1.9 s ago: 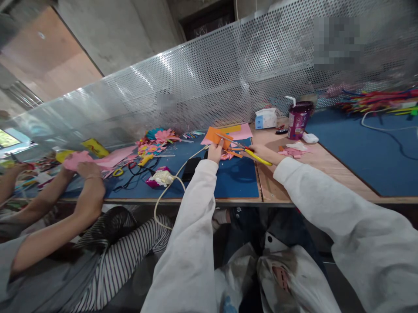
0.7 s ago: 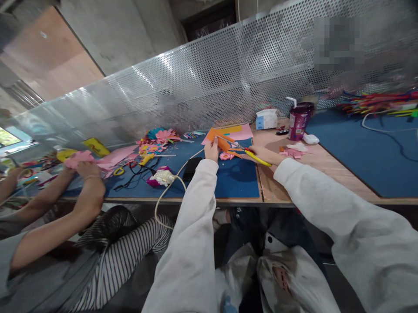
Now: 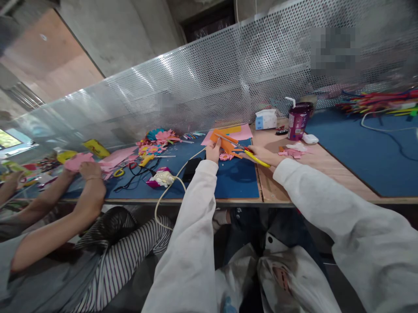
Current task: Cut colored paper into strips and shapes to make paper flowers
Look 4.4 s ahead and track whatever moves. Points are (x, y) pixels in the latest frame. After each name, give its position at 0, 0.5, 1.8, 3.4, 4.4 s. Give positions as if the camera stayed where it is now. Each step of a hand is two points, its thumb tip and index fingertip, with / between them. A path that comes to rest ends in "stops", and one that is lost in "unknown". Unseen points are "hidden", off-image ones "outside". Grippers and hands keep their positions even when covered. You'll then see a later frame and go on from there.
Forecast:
scissors with yellow and red handles: (245, 150) (244, 150) (245, 149) (257, 142) (250, 141)
orange paper sheet: (221, 140) (222, 140) (223, 143) (227, 146) (216, 151)
orange paper strip: hidden hidden hidden (227, 138) (234, 145)
left hand: (221, 135)/(222, 136) (221, 135)/(222, 135) (220, 139)/(221, 140) (229, 140)/(227, 142) (241, 145)/(238, 148)
right hand: (238, 156)/(247, 157) (238, 155)/(247, 157) (240, 153)/(248, 158) (247, 133)/(248, 146) (247, 151)/(249, 154)

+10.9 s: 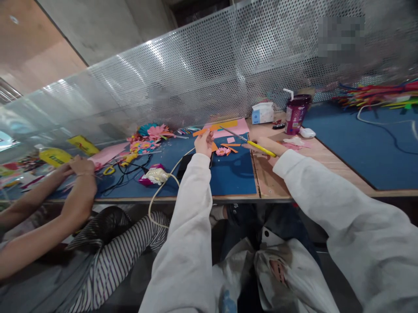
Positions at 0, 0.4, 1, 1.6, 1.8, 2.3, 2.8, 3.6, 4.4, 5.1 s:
scissors with yellow and red handles: (249, 143) (256, 131) (249, 139) (249, 142) stops
orange paper strip: (205, 130) (210, 136) (214, 137) (211, 137) stops
left hand: (210, 130)/(208, 132) (214, 129)/(213, 132) (220, 136)/(217, 133) (220, 134)/(215, 131) (220, 135)/(215, 131) (222, 135)/(215, 132) stops
right hand: (240, 148)/(251, 152) (242, 134)/(253, 140) (244, 146)/(254, 150) (242, 150)/(256, 153) (242, 151)/(254, 154) (242, 152)/(254, 155) (242, 153)/(253, 157) (243, 151)/(253, 156) stops

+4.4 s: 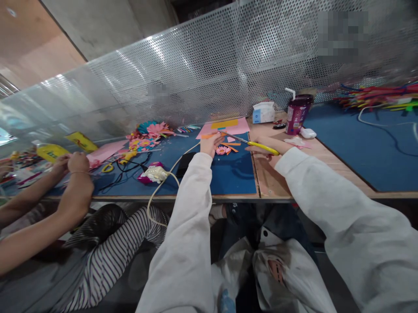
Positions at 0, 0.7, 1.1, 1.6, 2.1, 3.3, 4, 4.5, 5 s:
scissors with yellow and red handles: (249, 143) (249, 144) (251, 137) (251, 145) (251, 147) (255, 150) (255, 150) (255, 150) (252, 147)
orange paper strip: (210, 136) (210, 136) (208, 135) (218, 138) (231, 146) (228, 164) stops
orange paper strip: (231, 149) (231, 149) (231, 149) (231, 149) (231, 149) (231, 149) (231, 145) (223, 140) (222, 137)
left hand: (221, 134)/(218, 132) (221, 135)/(218, 133) (218, 133)/(213, 131) (230, 137)/(225, 135) (238, 147)/(234, 143) (232, 169)/(227, 166) (227, 142)/(226, 149) (230, 141)/(232, 145) (229, 143)/(230, 144)

